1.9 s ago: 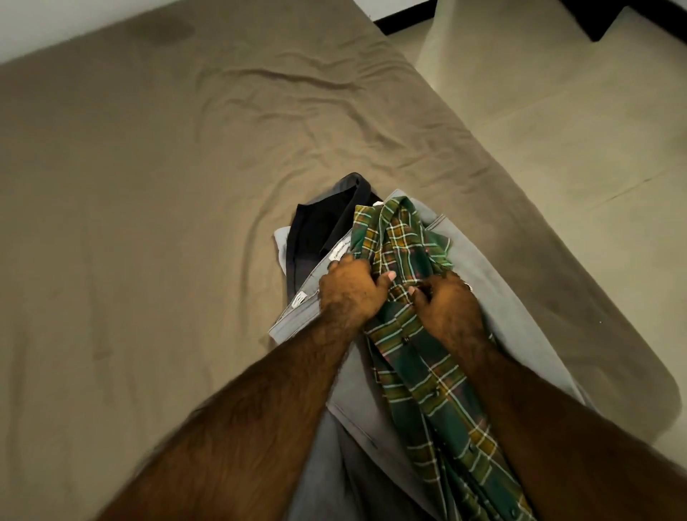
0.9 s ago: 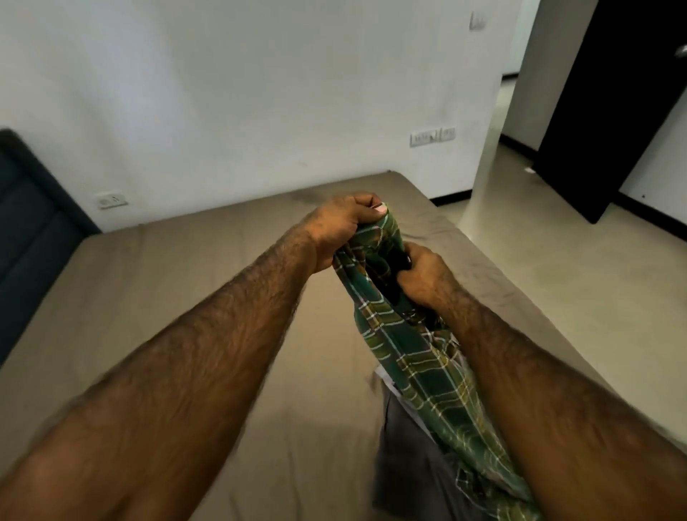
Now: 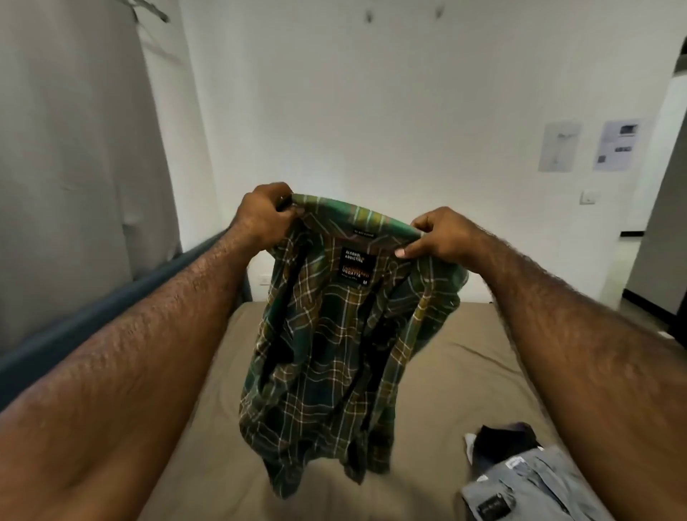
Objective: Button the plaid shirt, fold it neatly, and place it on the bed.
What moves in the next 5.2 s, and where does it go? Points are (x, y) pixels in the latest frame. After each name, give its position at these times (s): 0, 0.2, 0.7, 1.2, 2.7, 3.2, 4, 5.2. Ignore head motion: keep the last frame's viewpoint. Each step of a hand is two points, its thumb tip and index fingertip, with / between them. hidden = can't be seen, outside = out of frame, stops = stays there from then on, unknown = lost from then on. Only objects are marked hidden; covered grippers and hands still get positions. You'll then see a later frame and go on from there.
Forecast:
green plaid shirt: (338, 338) (351, 360) (370, 384) (337, 452) outside (312, 488) (359, 475) (411, 479)
left hand: (301, 208)/(295, 209) (275, 209)/(276, 204) (260, 238)/(254, 248) (289, 324)/(293, 336) (371, 462)/(368, 453) (323, 419)/(323, 414) (362, 418)/(361, 412) (397, 411)/(404, 406)
right hand: (399, 256)/(408, 247) (415, 230)/(421, 233) (413, 227)/(434, 249) (429, 340)/(427, 351) (380, 463)/(389, 451) (335, 430)/(331, 429) (372, 412)/(367, 417) (415, 410)/(411, 416)

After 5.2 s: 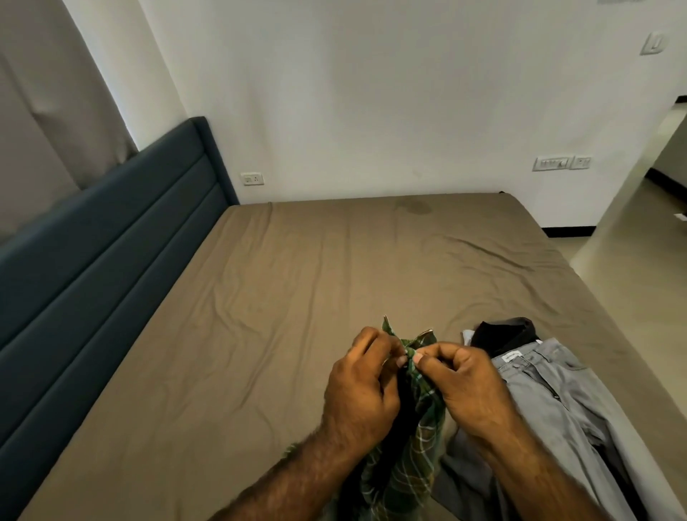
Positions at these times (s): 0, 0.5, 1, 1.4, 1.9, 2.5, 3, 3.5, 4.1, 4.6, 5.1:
green plaid shirt: (408, 440) (393, 432) (399, 442) (397, 439) (388, 442) (381, 425) (386, 417) (390, 416) (382, 423) (384, 423) (374, 428)
left hand: (394, 358)/(403, 354) (379, 359)/(386, 358) (400, 355)/(403, 351) (408, 356)/(410, 349) (389, 346)/(396, 346) (398, 344)/(397, 333) (406, 338)/(403, 329) (398, 331)/(398, 333) (379, 328)/(386, 327) (386, 329)/(395, 328) (381, 332)/(390, 341)
right hand: (416, 355)/(410, 364) (401, 359)/(390, 363) (399, 355)/(404, 348) (406, 359)/(412, 356) (406, 350)/(403, 349) (405, 351)/(411, 341) (410, 337)/(408, 336) (408, 321)/(399, 346) (402, 331)/(393, 332) (401, 336)/(400, 337) (398, 333)/(392, 334)

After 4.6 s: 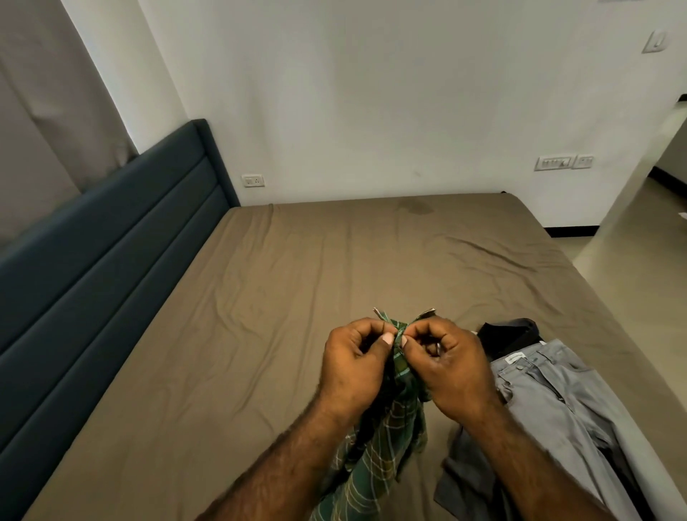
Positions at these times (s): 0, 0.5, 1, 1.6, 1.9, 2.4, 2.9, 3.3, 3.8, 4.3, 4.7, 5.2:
green plaid shirt: (386, 430) (377, 434) (365, 450) (373, 437) (376, 430) (370, 430) (372, 427) (363, 414) (381, 416) (381, 407) (375, 401) (373, 403)
left hand: (389, 333)/(398, 333) (384, 336)/(393, 346) (374, 335)/(381, 346) (373, 330)/(355, 321) (386, 340)/(364, 323) (377, 336)/(351, 318) (377, 331)/(350, 313) (372, 301)/(355, 292) (375, 342)/(374, 346) (386, 339)/(371, 338) (381, 329)/(372, 331) (376, 330)/(381, 333)
right hand: (404, 340)/(403, 341) (401, 337)/(395, 339) (389, 348)/(389, 349) (393, 337)/(386, 334) (395, 331)/(397, 332) (396, 326)/(391, 325) (413, 311)/(410, 316) (391, 328)/(381, 323) (414, 289)/(415, 295) (394, 321)/(405, 327) (401, 308)/(393, 322) (388, 321)/(385, 324)

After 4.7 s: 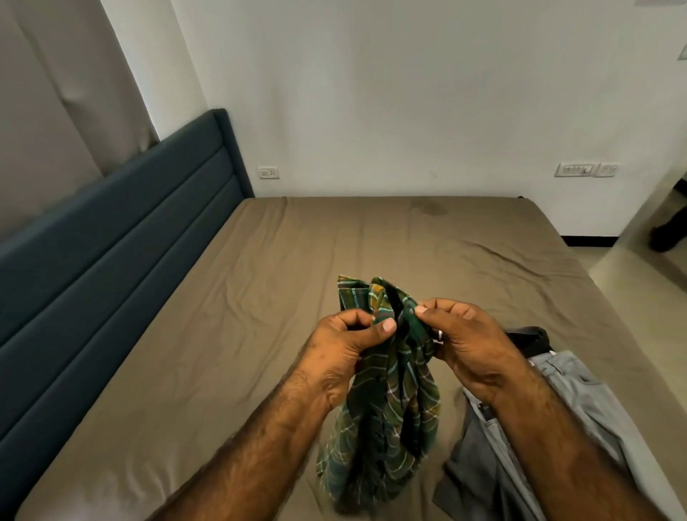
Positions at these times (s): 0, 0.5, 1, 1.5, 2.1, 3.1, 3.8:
green plaid shirt: (384, 400) (382, 401) (383, 400) (380, 412) (385, 401) (377, 410) (366, 417)
left hand: (394, 329)/(385, 331) (389, 330)/(393, 333) (391, 310)/(393, 320) (392, 319)/(392, 330) (391, 315)/(397, 320) (380, 316)/(383, 326) (376, 326)/(384, 337)
right hand: (415, 309)/(406, 323) (401, 321)/(398, 324) (408, 315)/(391, 310) (406, 319)/(388, 319) (400, 325)/(403, 322) (394, 322)/(391, 321) (401, 318)/(398, 331)

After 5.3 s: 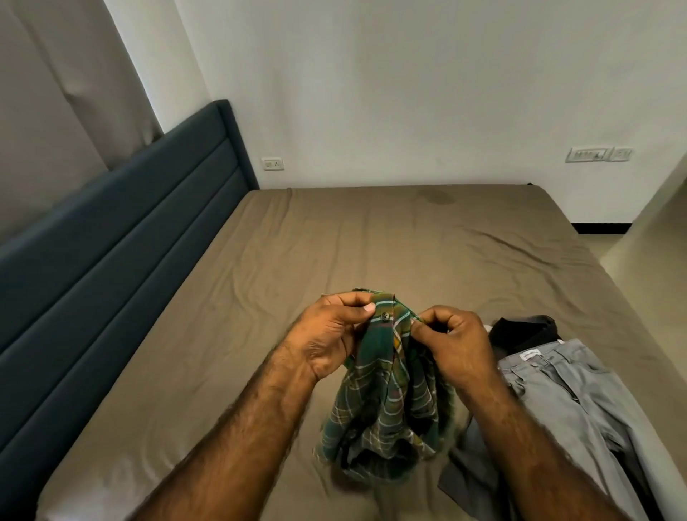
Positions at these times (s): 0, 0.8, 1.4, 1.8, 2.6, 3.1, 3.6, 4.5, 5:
green plaid shirt: (386, 389) (393, 392) (383, 399) (386, 407) (378, 409) (378, 406) (377, 405) (380, 414) (378, 433)
left hand: (374, 312)/(387, 306) (398, 321)/(391, 311) (356, 323)/(353, 323) (360, 341)/(361, 335) (318, 325)/(323, 326) (354, 350)/(360, 350) (380, 338)/(383, 336) (389, 346)/(385, 336) (388, 359)/(388, 360)
right hand: (407, 324)/(411, 331) (409, 300)/(402, 306) (416, 312)/(422, 331) (426, 338)/(424, 334) (417, 361)/(413, 353) (403, 334)/(408, 348) (397, 334)/(389, 337) (402, 339)/(394, 337) (398, 361)/(390, 353)

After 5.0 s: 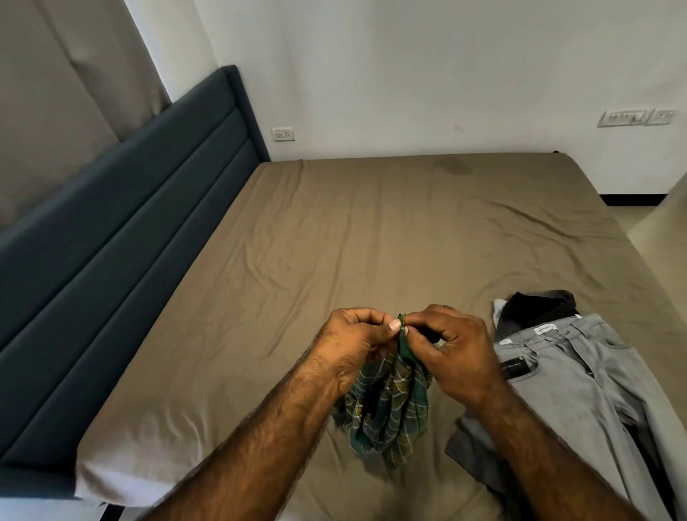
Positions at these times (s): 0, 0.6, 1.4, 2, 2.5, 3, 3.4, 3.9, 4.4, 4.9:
green plaid shirt: (386, 400) (380, 401) (376, 402) (392, 377) (403, 382) (400, 383) (382, 372) (388, 378) (421, 382) (396, 372)
left hand: (399, 329)/(399, 329) (386, 325)/(388, 330) (385, 310)/(386, 310) (397, 325)/(395, 313) (405, 307)/(405, 306) (389, 302)/(390, 302) (343, 316)/(347, 308) (370, 330)/(356, 317) (395, 337)/(401, 301) (380, 282)/(394, 286)
right hand: (409, 330)/(400, 323) (400, 331)/(395, 323) (387, 321)/(399, 317) (431, 296)/(418, 288) (427, 288)/(418, 285) (426, 285)/(416, 295) (421, 292)/(413, 298) (430, 285)/(437, 307) (421, 292)/(412, 302) (438, 304)/(434, 283)

